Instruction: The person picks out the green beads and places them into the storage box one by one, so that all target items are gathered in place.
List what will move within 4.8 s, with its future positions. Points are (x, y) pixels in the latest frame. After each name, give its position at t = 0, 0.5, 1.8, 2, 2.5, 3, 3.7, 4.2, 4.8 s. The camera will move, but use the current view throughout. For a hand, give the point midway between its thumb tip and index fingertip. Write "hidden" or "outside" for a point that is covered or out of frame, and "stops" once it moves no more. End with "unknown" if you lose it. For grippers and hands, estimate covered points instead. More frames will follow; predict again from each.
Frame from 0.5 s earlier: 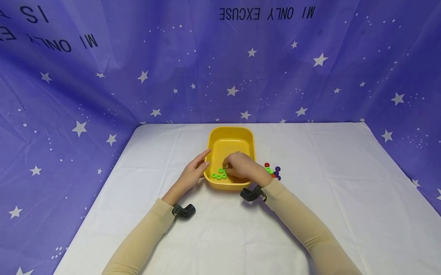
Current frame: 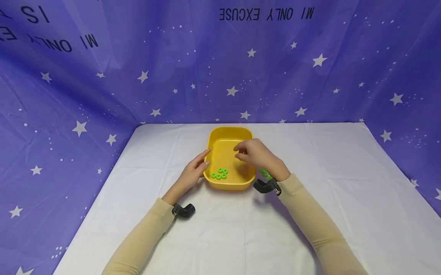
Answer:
green ring bead: (271, 171) (271, 171) (271, 171) (271, 170) (271, 169) (271, 165) (252, 151) (231, 161) (228, 170)
right hand: (234, 154) (253, 153) (269, 171) (270, 171) (270, 171) (271, 167) (249, 154) (230, 162) (227, 173)

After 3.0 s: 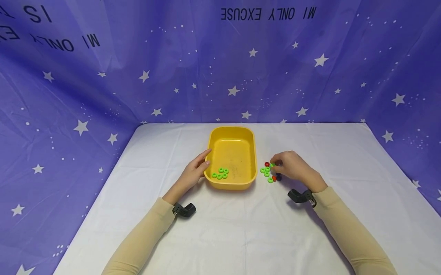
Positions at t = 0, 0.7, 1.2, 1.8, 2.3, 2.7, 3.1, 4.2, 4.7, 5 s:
green ring bead: (272, 165) (253, 151) (232, 161) (228, 170) stops
right hand: (272, 167) (250, 154) (230, 162) (228, 173) (226, 172) (226, 171) (238, 156) (271, 162) (268, 169) (267, 170)

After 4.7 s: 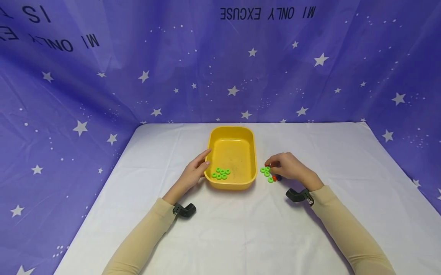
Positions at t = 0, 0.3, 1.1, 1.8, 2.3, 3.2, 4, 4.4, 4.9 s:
green ring bead: (267, 169) (267, 169) (268, 166) (253, 153) (232, 157) (226, 165) stops
right hand: (268, 169) (267, 169) (268, 168) (251, 155) (230, 158) (226, 167) (224, 166) (230, 157) (256, 151)

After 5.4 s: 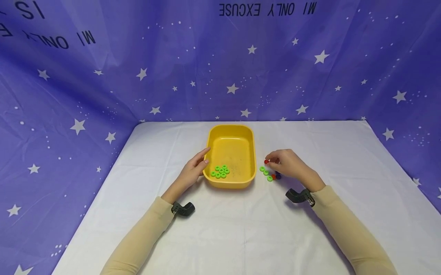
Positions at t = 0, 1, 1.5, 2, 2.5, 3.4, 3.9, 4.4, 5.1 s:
green ring bead: (262, 169) (262, 168) (262, 165) (261, 156) (245, 151) (226, 164) (229, 166) stops
right hand: (267, 163) (261, 170) (262, 167) (260, 157) (244, 154) (225, 164) (229, 167) (229, 168) (229, 158)

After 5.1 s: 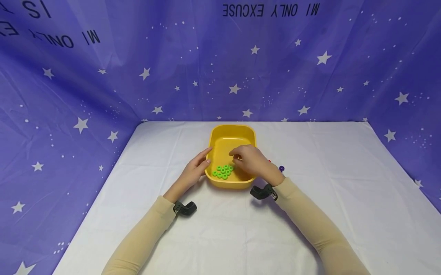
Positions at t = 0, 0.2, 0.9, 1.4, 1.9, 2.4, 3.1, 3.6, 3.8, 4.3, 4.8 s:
green ring bead: (272, 179) (272, 179) (272, 179) (271, 178) (271, 179) (271, 177) (256, 154) (234, 159) (230, 164) (232, 170) (232, 171)
right hand: (231, 158) (241, 153) (269, 172) (271, 180) (271, 180) (270, 180) (255, 156) (232, 161) (228, 165) (234, 172) (233, 172)

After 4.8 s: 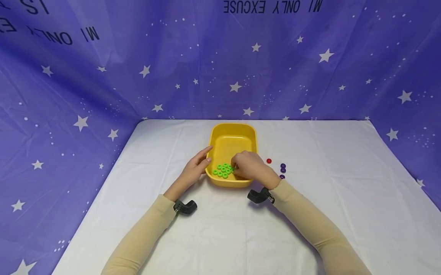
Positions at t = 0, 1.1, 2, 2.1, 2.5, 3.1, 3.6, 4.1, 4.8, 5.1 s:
green ring bead: (270, 170) (270, 170) (270, 170) (270, 170) (271, 170) (271, 169) (260, 155) (257, 150) (233, 152) (230, 157)
right hand: (233, 170) (257, 151) (270, 168) (270, 170) (270, 171) (270, 171) (260, 157) (255, 152) (232, 154) (229, 158)

